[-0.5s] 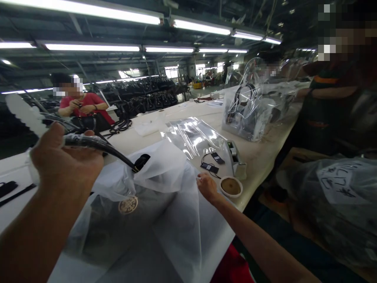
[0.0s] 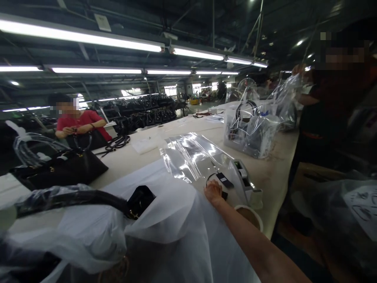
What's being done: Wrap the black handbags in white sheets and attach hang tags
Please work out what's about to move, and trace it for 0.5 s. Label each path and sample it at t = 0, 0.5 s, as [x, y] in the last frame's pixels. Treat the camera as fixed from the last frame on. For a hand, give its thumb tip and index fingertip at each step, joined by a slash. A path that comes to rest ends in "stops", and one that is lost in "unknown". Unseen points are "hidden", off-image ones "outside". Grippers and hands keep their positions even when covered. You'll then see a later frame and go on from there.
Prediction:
black hang tag with string: [221, 193] [213, 202]
right hand: [206, 187]/[205, 187] [215, 195]/[213, 197]

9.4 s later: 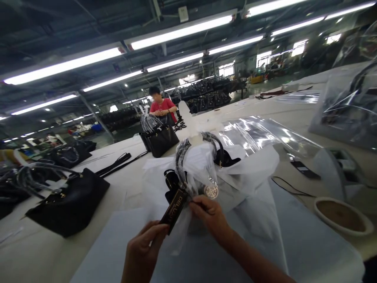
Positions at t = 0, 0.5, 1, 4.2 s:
black hang tag with string: [174, 211] [224, 254] [192, 214] hidden
large white wrapping sheet: [300, 240] [300, 240] [300, 240] [291, 237]
right hand: [189, 206]/[192, 209] [201, 192]/[195, 197] [196, 208]/[194, 207] [349, 271]/[361, 268]

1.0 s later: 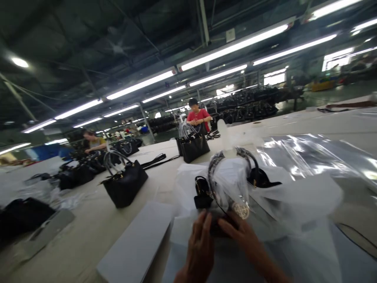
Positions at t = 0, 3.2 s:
large white wrapping sheet: [342, 259] outside
left hand: [206, 233]/[208, 215] outside
right hand: [221, 219]/[218, 218] outside

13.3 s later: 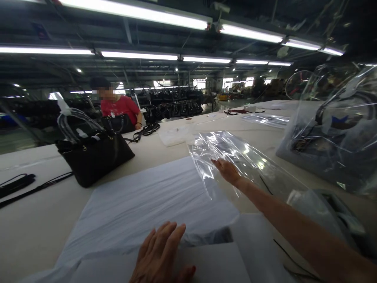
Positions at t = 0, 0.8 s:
clear plastic bag: [227, 161] [178, 174]
right hand: [212, 161]/[218, 169] [177, 209]/[181, 209]

